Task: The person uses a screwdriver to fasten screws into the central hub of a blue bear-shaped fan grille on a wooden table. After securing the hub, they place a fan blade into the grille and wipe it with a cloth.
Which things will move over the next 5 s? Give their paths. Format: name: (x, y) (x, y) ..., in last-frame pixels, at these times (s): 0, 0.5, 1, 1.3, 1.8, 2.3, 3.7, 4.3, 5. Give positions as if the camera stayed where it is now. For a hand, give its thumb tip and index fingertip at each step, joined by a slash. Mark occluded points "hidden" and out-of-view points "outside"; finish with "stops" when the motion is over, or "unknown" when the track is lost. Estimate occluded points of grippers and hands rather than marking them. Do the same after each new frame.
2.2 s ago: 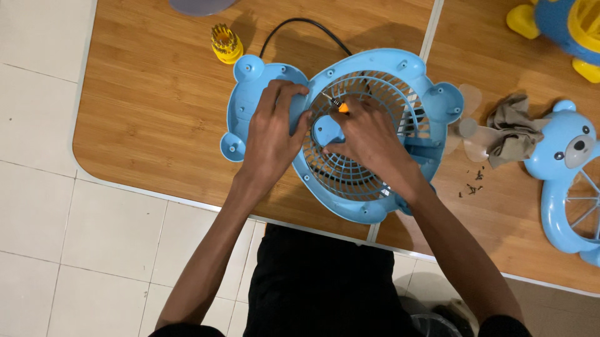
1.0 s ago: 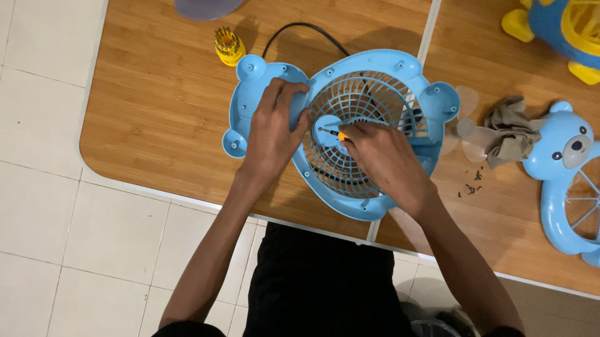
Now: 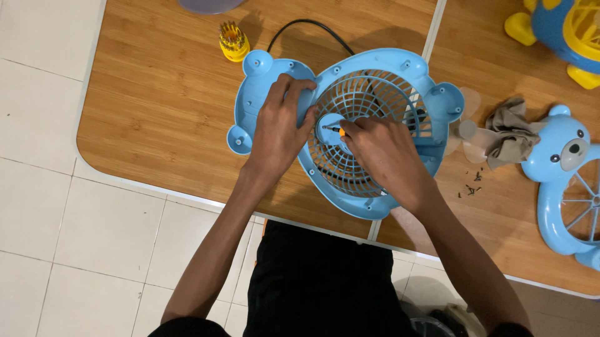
orange and black screwdriver: (345, 133) (342, 128) (339, 125) (335, 123) (332, 123) (330, 123) (340, 125) (332, 123) (331, 122)
right hand: (348, 140)/(343, 129) (341, 136)/(342, 126) (340, 137)/(339, 124) (331, 130)/(334, 115) (323, 126)/(324, 113) (336, 127)/(327, 111) (345, 140)/(346, 100) (339, 126)/(340, 112) (351, 123)/(342, 109)

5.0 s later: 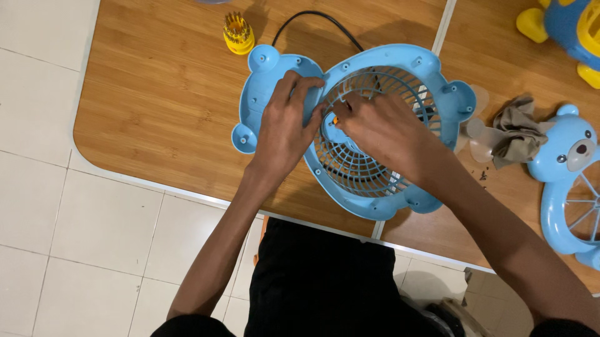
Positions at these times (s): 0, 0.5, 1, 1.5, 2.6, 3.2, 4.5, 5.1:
right hand: (358, 122)/(349, 107) (356, 132)/(336, 107) (356, 127)/(347, 119) (351, 135)/(346, 103) (357, 123)/(349, 104) (342, 127)/(348, 106) (351, 130)/(353, 112) (349, 131)/(354, 104)

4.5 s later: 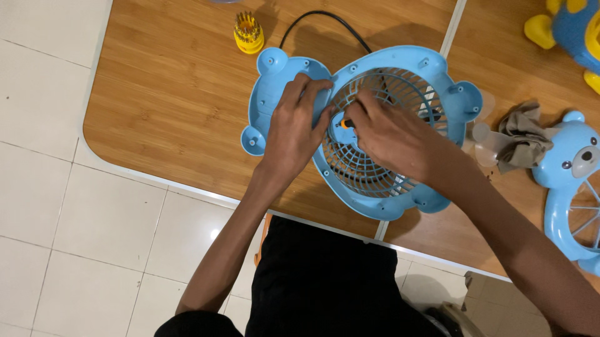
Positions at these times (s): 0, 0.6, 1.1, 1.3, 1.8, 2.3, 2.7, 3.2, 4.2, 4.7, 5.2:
right hand: (359, 134)/(361, 116) (357, 135)/(362, 108) (341, 123)/(366, 115) (349, 128)/(369, 109) (349, 132)/(363, 114) (367, 130)/(364, 116) (347, 123)/(366, 116) (372, 135)/(355, 118) (370, 140)/(358, 123) (356, 128)/(377, 112) (377, 151)/(352, 133)

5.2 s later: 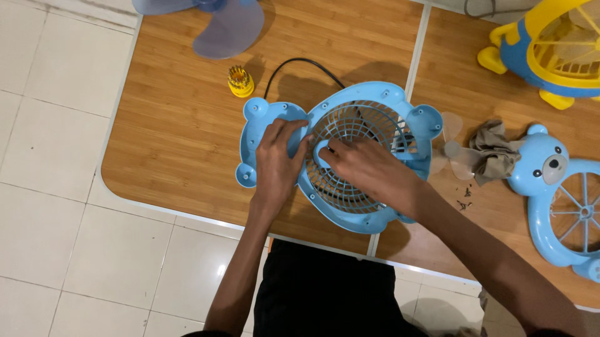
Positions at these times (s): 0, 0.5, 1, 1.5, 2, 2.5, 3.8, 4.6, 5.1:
blue bear-shaped fan grille housing: (343, 154) (342, 153) (341, 151) (341, 151) (342, 152) (331, 148) (332, 150) (329, 149) (331, 143)
orange and black screwdriver: (330, 150) (326, 152) (324, 151) (323, 151) (396, 147) (378, 136) stops
left hand: (309, 137)/(305, 121) (309, 136)/(304, 121) (308, 134)/(304, 120) (308, 136)/(304, 121) (333, 153)/(341, 133) (344, 173)/(362, 136) (352, 178)/(360, 137) (349, 179)/(360, 137) (355, 175)/(361, 138)
right hand: (354, 169)/(330, 155) (325, 158)/(337, 147) (338, 158)/(329, 145) (327, 154)/(334, 144) (396, 154)/(398, 141) (367, 186)/(372, 136) (373, 177)/(369, 133) (375, 178)/(371, 136) (378, 177)/(366, 136)

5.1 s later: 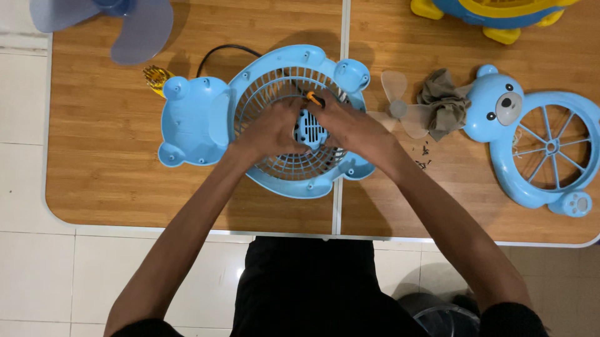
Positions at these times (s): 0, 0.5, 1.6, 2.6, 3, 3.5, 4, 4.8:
orange and black screwdriver: (316, 99) (317, 98) (318, 102) (318, 104) (316, 105) (320, 136) (300, 138) (306, 141)
right hand: (329, 147)/(305, 106) (329, 144)/(301, 101) (325, 148)/(312, 106) (312, 155)/(311, 109) (311, 152)/(306, 108) (322, 144)/(323, 130) (315, 145)/(310, 132) (309, 141)/(320, 136)

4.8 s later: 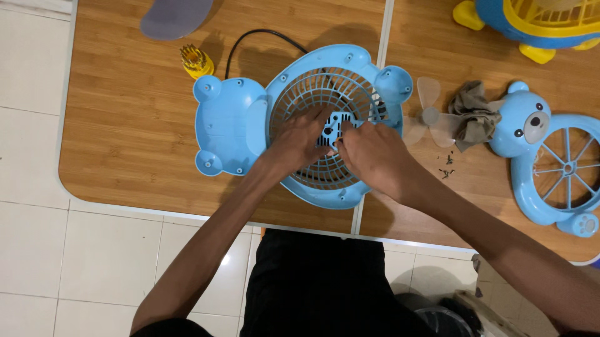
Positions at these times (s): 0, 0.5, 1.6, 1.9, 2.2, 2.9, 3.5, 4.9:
orange and black screwdriver: (337, 145) (337, 141) (371, 131) (369, 113) (348, 113) (355, 115) (338, 123) (366, 119)
left hand: (331, 154)/(333, 108) (329, 153)/(329, 108) (340, 143)/(338, 117) (333, 133)/(330, 128) (330, 138)/(331, 128) (320, 162)/(320, 114) (314, 153)/(316, 121) (323, 151)/(318, 122)
right hand: (342, 146)/(352, 141) (356, 145)/(345, 129) (370, 141)/(375, 124) (366, 122)/(373, 109) (352, 124)/(352, 109) (354, 123)/(355, 111) (341, 140)/(334, 134) (360, 129)/(366, 114)

